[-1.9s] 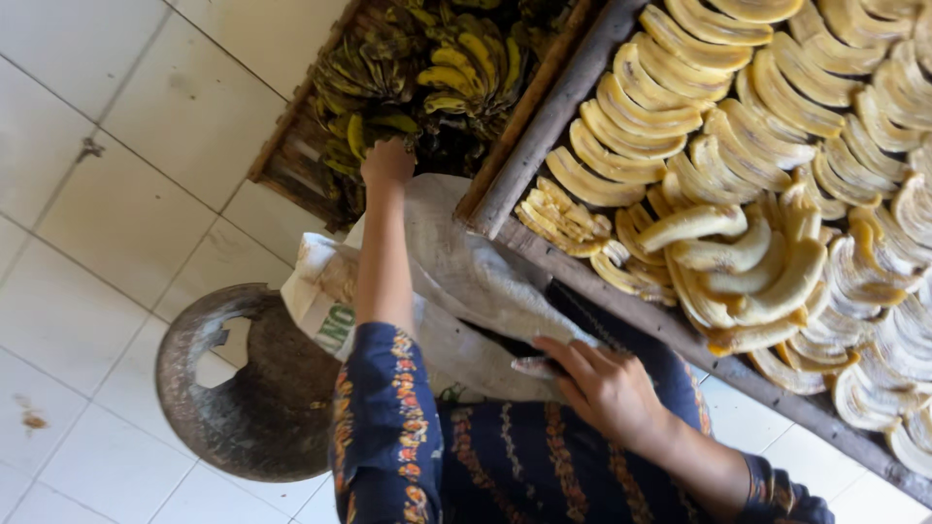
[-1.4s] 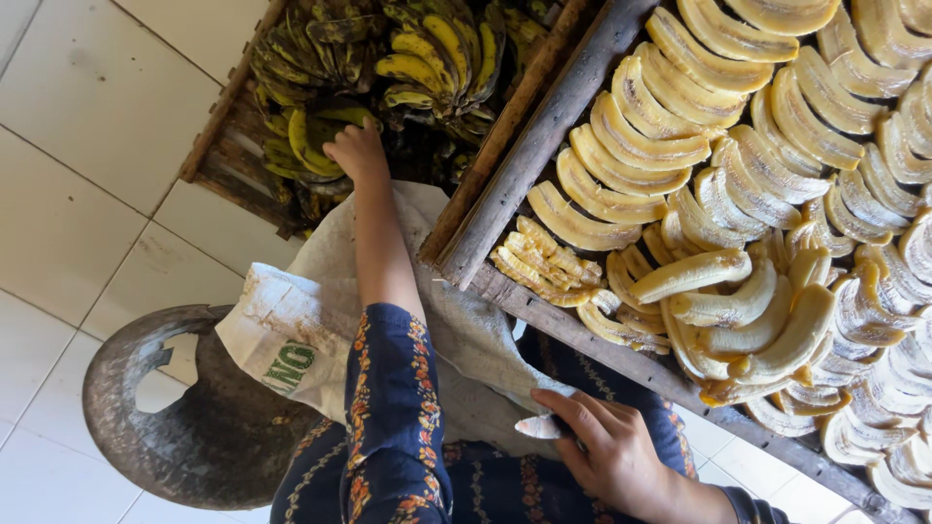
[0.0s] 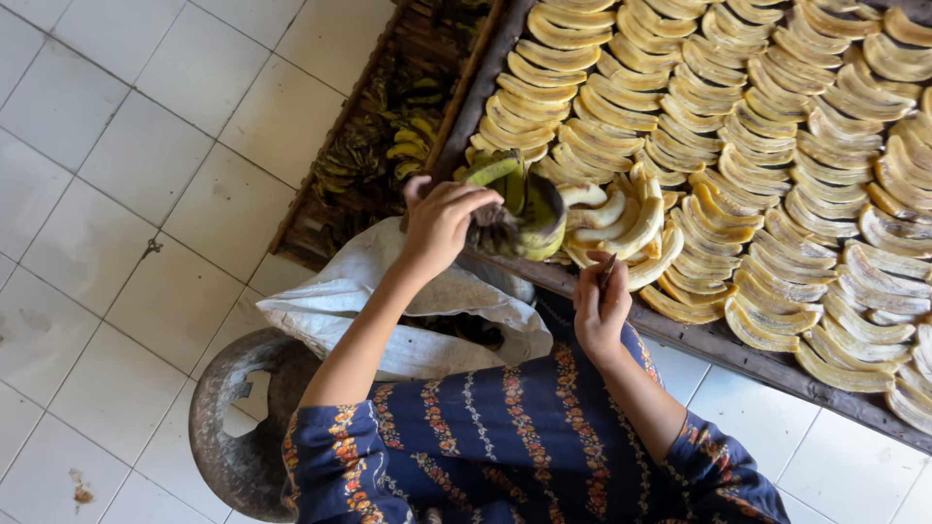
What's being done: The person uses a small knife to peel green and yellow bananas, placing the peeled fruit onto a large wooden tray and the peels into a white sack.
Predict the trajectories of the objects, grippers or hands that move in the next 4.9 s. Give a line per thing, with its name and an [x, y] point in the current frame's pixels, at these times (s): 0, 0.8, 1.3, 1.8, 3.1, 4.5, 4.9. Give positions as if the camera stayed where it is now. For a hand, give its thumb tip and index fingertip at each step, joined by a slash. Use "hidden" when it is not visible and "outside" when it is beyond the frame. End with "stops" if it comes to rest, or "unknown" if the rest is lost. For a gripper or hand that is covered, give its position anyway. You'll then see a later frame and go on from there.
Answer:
small knife with teal handle: [606, 274] [552, 280] [555, 261] [557, 241] [474, 319] [455, 341] [429, 379]
bunch of green-yellow bananas: [517, 207] [495, 189] [506, 241] stops
single banana: hidden hidden [489, 162] [452, 254] [446, 327] [393, 319] [366, 325]
left hand: [471, 199]/[496, 191] [518, 233]/[514, 200] [472, 174]/[505, 155] [474, 301]/[455, 253] [449, 341]/[437, 318] [396, 321]/[370, 302] [373, 322]/[361, 305]
right hand: [591, 269]/[591, 254] [544, 252]/[535, 251] [538, 242]/[538, 223] [538, 250]/[551, 213] [475, 328]/[475, 300] [462, 355]/[458, 319] [442, 391]/[420, 361]

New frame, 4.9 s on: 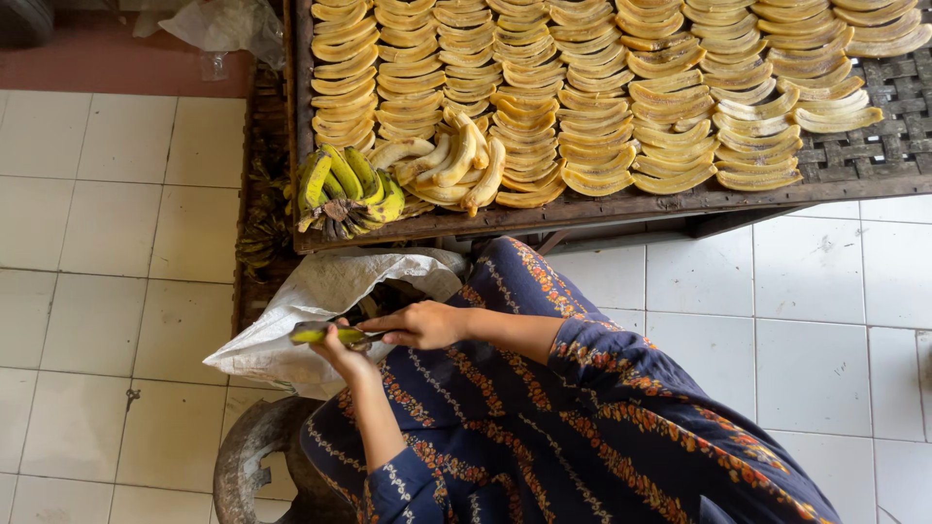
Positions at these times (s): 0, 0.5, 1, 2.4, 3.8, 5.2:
small knife with teal handle: [373, 336] [367, 333] [403, 246] [431, 246] [394, 311] [380, 328]
single banana: [329, 335] [337, 330] [379, 327] [382, 315] [376, 309] [354, 327]
left hand: [331, 327]/[320, 322] [337, 324]/[332, 319] [372, 313]/[388, 298] [372, 313]/[359, 294] [357, 306]/[364, 299] [324, 312]/[311, 300]
right hand: [387, 341]/[361, 326] [389, 339]/[366, 329] [410, 258]/[399, 239] [417, 249]/[415, 261] [391, 325]/[397, 303] [395, 335]/[372, 323]

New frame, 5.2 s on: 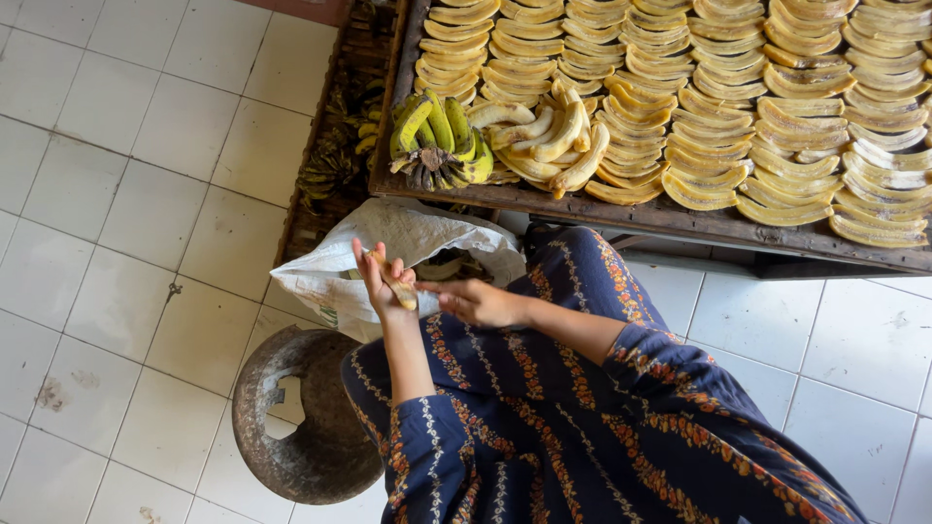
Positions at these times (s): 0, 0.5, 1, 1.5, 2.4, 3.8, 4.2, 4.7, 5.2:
small knife with teal handle: [425, 290] [423, 303] [423, 296] [497, 248] [601, 139] [485, 260] [451, 203] [446, 261] [458, 246]
single banana: [393, 282] [398, 287] [413, 297] [437, 292] [584, 116] hidden hidden hidden hidden
single banana: hidden hidden hidden hidden hidden [421, 242] [420, 253] [419, 268] [427, 263]
white woven sack: [393, 262] [393, 262] [393, 262] [393, 262] [393, 262] [400, 264] [400, 264] [381, 289] [381, 289]
left hand: [367, 262]/[356, 246] [363, 273]/[372, 263] [383, 277]/[393, 267] [416, 267]/[428, 246] [482, 233]/[480, 212] [432, 260]/[424, 259] [431, 300]/[414, 291] [426, 291]/[406, 276] [428, 271]/[420, 259]
right hand: [439, 300]/[417, 283] [435, 313]/[413, 292] [435, 308]/[413, 280] [449, 250]/[440, 218] [587, 148]/[599, 130] [465, 245]/[468, 239] [436, 206]/[433, 180] [424, 256]/[413, 243] [444, 240]/[450, 244]

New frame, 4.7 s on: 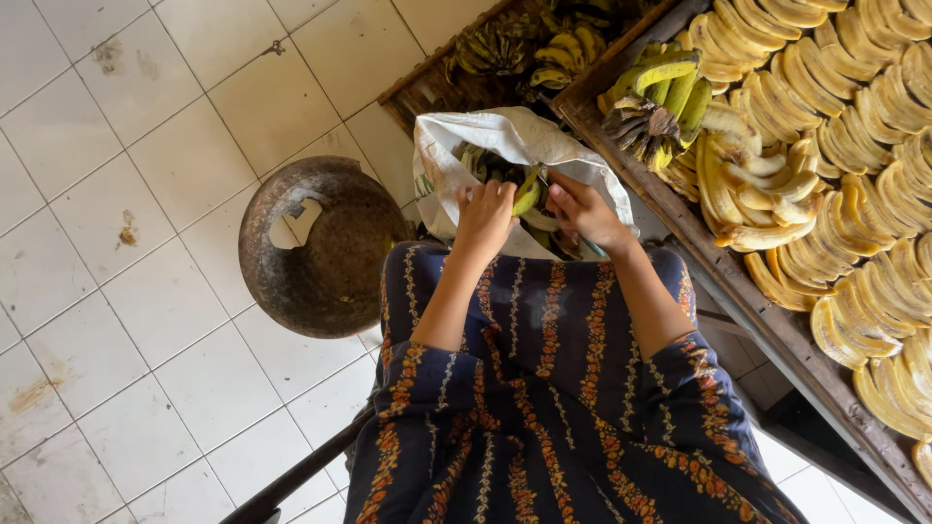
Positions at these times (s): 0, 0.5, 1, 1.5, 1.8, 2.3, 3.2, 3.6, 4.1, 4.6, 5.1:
small knife with teal handle: [562, 207] [565, 202] [537, 238] [545, 217] [550, 221] [539, 226] [544, 224] [548, 207] [596, 220] [627, 213] [541, 238]
single banana: [526, 194] [536, 195] [501, 183] [519, 195] [508, 189] [510, 183] [501, 182] [530, 200] [556, 194] [520, 213] [506, 202]
left hand: [513, 217]/[510, 190] [532, 202]/[534, 187] [495, 165]/[494, 151] [505, 176]/[517, 174] [498, 169]/[497, 167] [506, 165]/[488, 151] [476, 161]/[477, 161] [517, 170]/[527, 173] [557, 206]/[551, 158] [544, 213]/[551, 165] [489, 157]/[499, 154]
right hand: [552, 187]/[543, 168] [560, 187]/[558, 195] [537, 220]/[557, 191] [540, 208]/[552, 187] [562, 211]/[564, 201] [550, 226]/[540, 205] [554, 231]/[550, 212] [548, 218]/[554, 211] [588, 193]/[577, 206] [622, 190]/[601, 199] [546, 234]/[532, 214]

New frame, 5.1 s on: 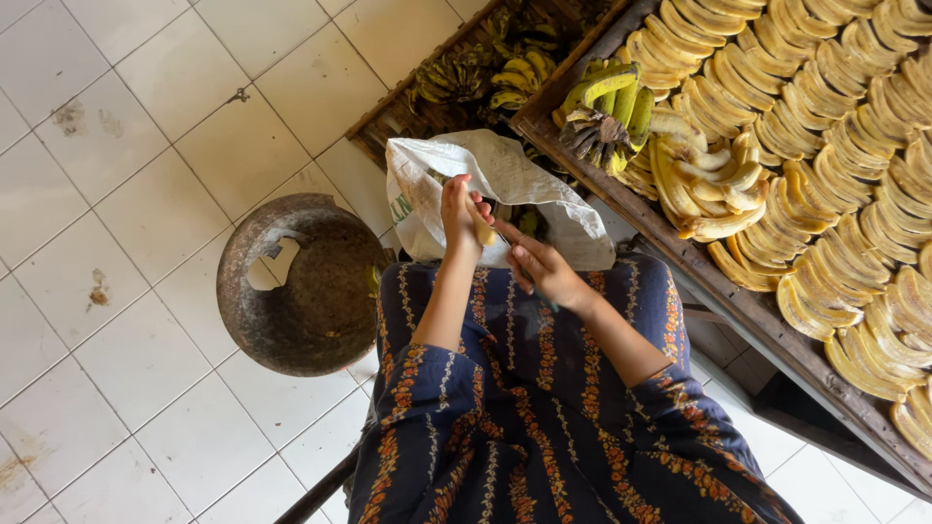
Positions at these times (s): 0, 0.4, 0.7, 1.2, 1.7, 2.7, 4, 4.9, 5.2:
small knife with teal handle: [515, 252] [511, 255] [506, 255] [519, 237] [528, 242] [718, 201] [590, 222] [500, 228] [538, 223]
single banana: [479, 221] [481, 228] [483, 233] [502, 242] [509, 240] [755, 217] stops
single banana: hidden hidden hidden hidden hidden hidden [558, 215] [467, 219] [490, 234]
left hand: [459, 181]/[468, 178] [444, 189]/[457, 182] [441, 198]/[453, 190] [485, 206]/[499, 197] [493, 214]/[500, 210] [647, 191]/[666, 159] [562, 230]/[552, 203] [445, 203]/[468, 203] [475, 209]/[482, 211]
right hand: [519, 247]/[505, 231] [518, 254]/[496, 239] [512, 261]/[499, 237] [511, 242]/[502, 210] [525, 237]/[523, 210] [711, 219]/[760, 190] [580, 231]/[593, 199] [499, 243]/[506, 229] [522, 228]/[520, 232]

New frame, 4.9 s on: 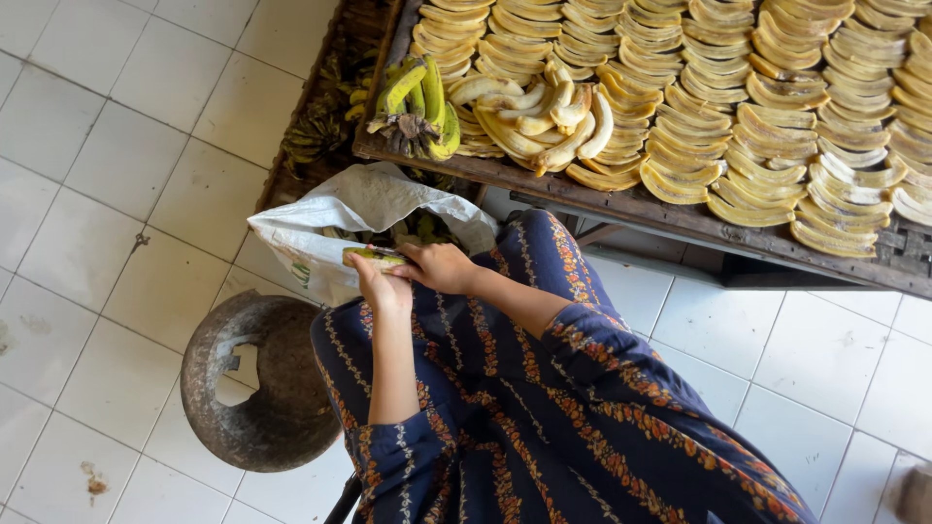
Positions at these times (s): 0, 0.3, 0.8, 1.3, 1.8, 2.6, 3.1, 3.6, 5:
small knife with teal handle: [393, 255] [424, 233] [457, 201] [435, 254] [427, 247] [419, 292] [475, 246] [644, 194] [646, 249]
single banana: [374, 258] [401, 260] [398, 277] [410, 272] [378, 266] [390, 282] [433, 271] [441, 293] [478, 338]
left hand: [345, 256]/[370, 243] [372, 248]/[386, 243] [373, 248]/[367, 241] [386, 241]/[410, 227] [348, 253]/[361, 243] [350, 270]/[358, 259] [408, 242]/[417, 224] [437, 266]/[435, 242] [481, 302]/[484, 282]
right hand: [395, 270]/[403, 252] [410, 245]/[415, 248] [439, 210]/[445, 221] [419, 253]/[423, 269] [426, 258]/[417, 243] [423, 298]/[402, 272] [441, 250]/[419, 225] [636, 213]/[656, 175] [648, 265]/[651, 248]

